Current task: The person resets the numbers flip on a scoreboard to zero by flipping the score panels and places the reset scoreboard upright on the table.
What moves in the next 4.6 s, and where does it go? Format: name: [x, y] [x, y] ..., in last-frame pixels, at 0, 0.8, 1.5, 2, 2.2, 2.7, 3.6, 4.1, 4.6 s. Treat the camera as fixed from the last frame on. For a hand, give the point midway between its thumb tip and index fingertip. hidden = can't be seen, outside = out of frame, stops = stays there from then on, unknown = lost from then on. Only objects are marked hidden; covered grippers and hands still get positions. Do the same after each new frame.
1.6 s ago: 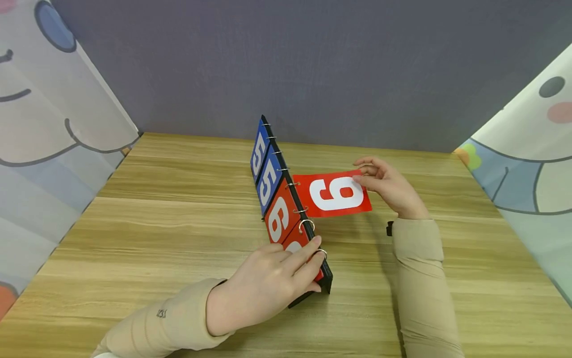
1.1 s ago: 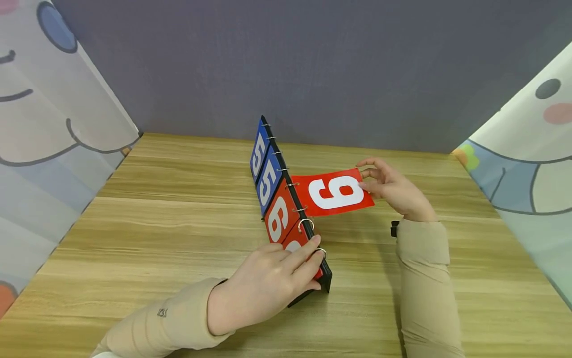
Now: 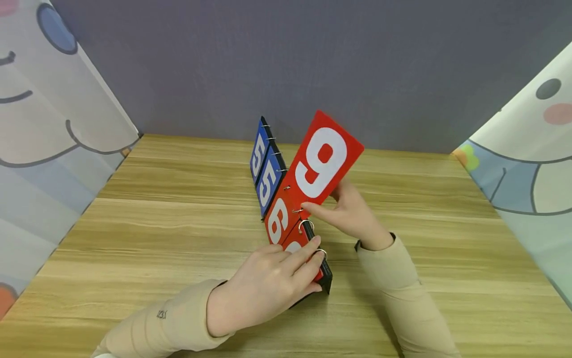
red number card (6/7): [320, 163] [271, 220] [281, 216] stops
red number card (7/8): hidden hidden hidden hidden hidden [314, 210] [327, 201] [328, 201] [333, 196]
right hand: [305, 190] [288, 221] [305, 201] [299, 214] [299, 216] [317, 212] [341, 187] [345, 186] [352, 175]

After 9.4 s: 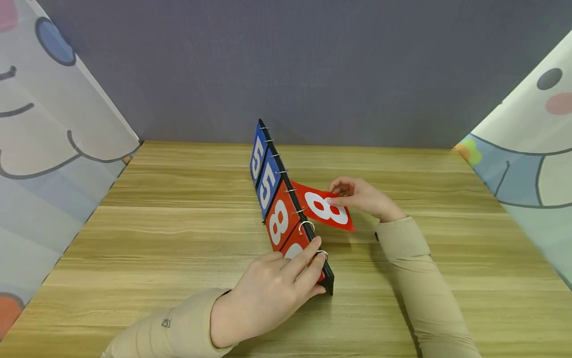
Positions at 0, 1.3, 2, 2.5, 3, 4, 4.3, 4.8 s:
red number card (8/9): [324, 207] [339, 179] [310, 158] [261, 224] [280, 221] stops
right hand: [329, 200] [369, 154] [298, 201] [290, 213] [303, 183] [295, 193] [297, 194] [323, 188]

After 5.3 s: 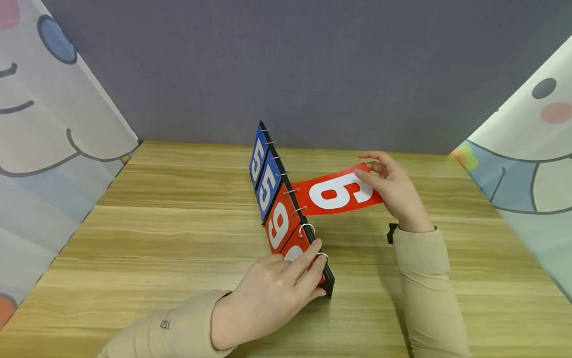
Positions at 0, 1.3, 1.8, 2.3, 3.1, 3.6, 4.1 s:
red number card (9/0): [339, 190] [338, 184] [317, 169] [253, 181] [270, 227] [270, 227] [281, 215]
right hand: [357, 164] [373, 153] [305, 196] [287, 212] [290, 223] [294, 214] [299, 188]

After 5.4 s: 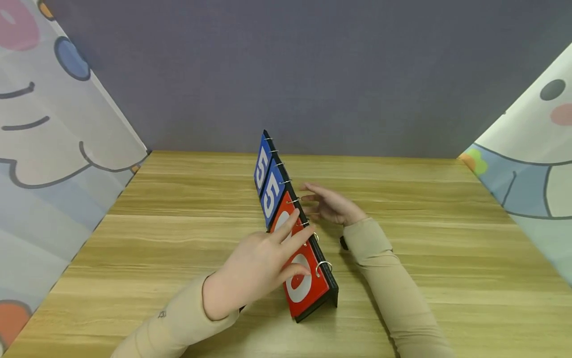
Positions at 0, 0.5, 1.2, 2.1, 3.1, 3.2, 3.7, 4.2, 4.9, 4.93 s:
blue number card (5/6): hidden [304, 177] [311, 177] [314, 169] [309, 147] [309, 146] [291, 131] [245, 146] [263, 199] [264, 199]
right hand: [303, 187] [317, 181] [335, 171] [341, 160] [301, 158] [295, 163] [281, 167] [276, 174] [274, 188] [275, 186]

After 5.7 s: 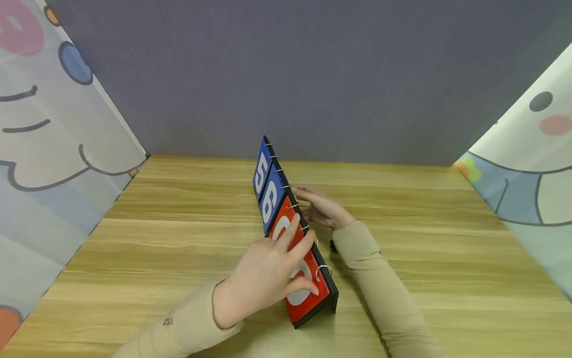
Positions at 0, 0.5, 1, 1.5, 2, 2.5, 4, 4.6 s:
blue number card (6/7): hidden hidden [302, 193] [308, 190] [307, 189] [308, 189] [320, 157] [304, 140]
right hand: [292, 190] [290, 192] [303, 190] [319, 181] [317, 181] [319, 179] [353, 141] [291, 163]

